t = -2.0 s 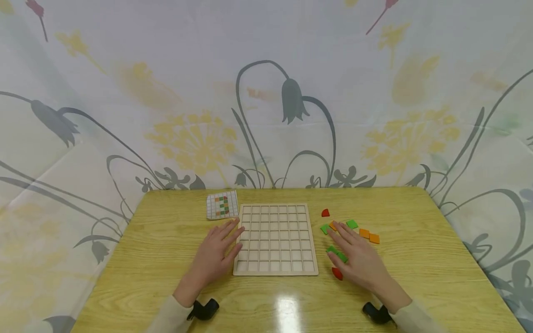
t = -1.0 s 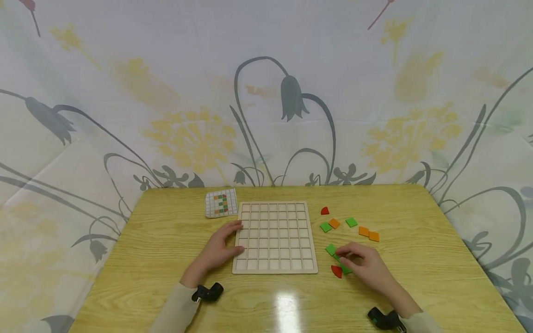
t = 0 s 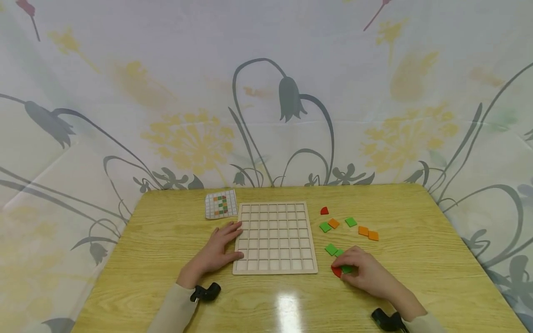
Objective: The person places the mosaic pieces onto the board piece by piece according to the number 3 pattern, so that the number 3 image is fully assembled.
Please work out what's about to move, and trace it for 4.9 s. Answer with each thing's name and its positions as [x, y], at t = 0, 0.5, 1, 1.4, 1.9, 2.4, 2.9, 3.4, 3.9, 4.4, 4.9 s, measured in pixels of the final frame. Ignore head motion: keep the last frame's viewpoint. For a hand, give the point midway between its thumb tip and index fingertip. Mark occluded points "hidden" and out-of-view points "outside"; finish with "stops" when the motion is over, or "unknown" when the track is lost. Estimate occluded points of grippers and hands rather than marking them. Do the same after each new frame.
red quarter-circle mosaic piece: [336, 272] [336, 271] [336, 269] [335, 263] [330, 248] [314, 232] [300, 220] [294, 211] [283, 213] stops
right hand: [336, 271] [335, 271] [335, 269] [333, 262] [329, 250] [312, 233] [298, 221] [290, 212] [286, 208] stops

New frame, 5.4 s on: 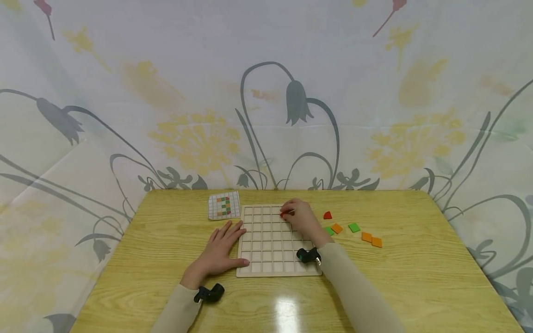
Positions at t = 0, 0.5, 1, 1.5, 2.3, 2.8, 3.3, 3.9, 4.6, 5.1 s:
right hand: [283, 214] [285, 215] [287, 216] [285, 217] [286, 217] [288, 214] [304, 212] [324, 228] [328, 231] [327, 233]

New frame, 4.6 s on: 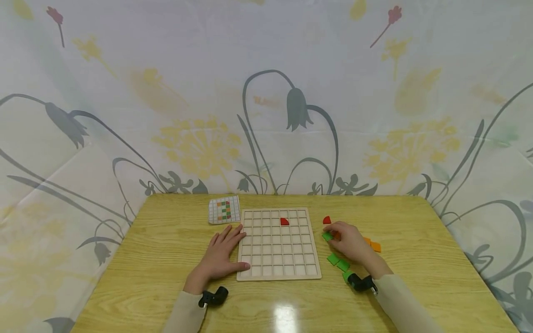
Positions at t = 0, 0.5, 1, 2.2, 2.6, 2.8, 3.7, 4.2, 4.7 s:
green square mosaic piece: [327, 237] [327, 238] [327, 238] [318, 231] [311, 230] [307, 228] [283, 222] [277, 222] [276, 222]
right hand: [328, 235] [326, 237] [326, 237] [316, 231] [309, 229] [305, 227] [282, 221] [276, 221] [277, 221]

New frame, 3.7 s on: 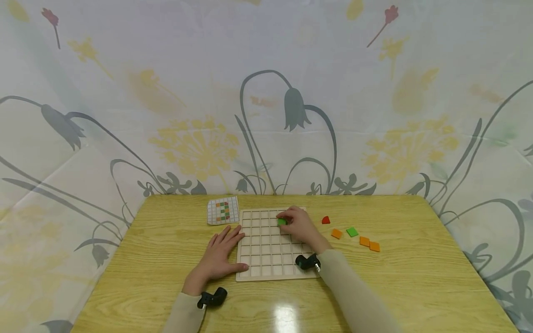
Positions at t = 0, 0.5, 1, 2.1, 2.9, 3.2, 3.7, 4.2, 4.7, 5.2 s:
right hand: [280, 221] [274, 221] [276, 222] [277, 222] [277, 222] [276, 222] [280, 217] [288, 214] [303, 216] [323, 220]

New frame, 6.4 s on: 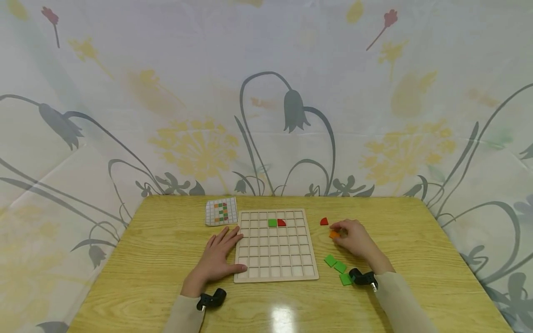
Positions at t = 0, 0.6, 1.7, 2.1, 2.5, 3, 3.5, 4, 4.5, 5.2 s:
orange square mosaic piece: [334, 235] [334, 235] [322, 229] [312, 227] [300, 225] [287, 224] [275, 224] [266, 223] stops
right hand: [333, 232] [332, 233] [320, 228] [309, 226] [298, 225] [286, 224] [274, 221] [265, 221] stops

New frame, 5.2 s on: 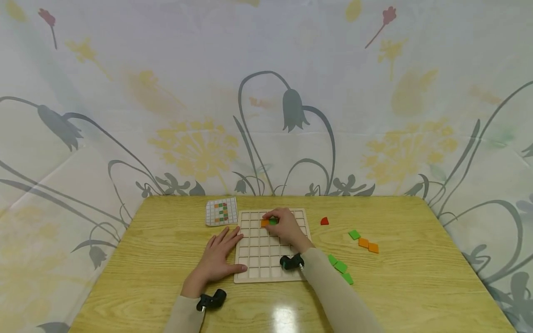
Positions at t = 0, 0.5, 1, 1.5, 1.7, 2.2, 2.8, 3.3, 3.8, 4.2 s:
right hand: [266, 222] [266, 220] [266, 221] [266, 221] [266, 221] [266, 221] [278, 214] [301, 219] [320, 238] [328, 252]

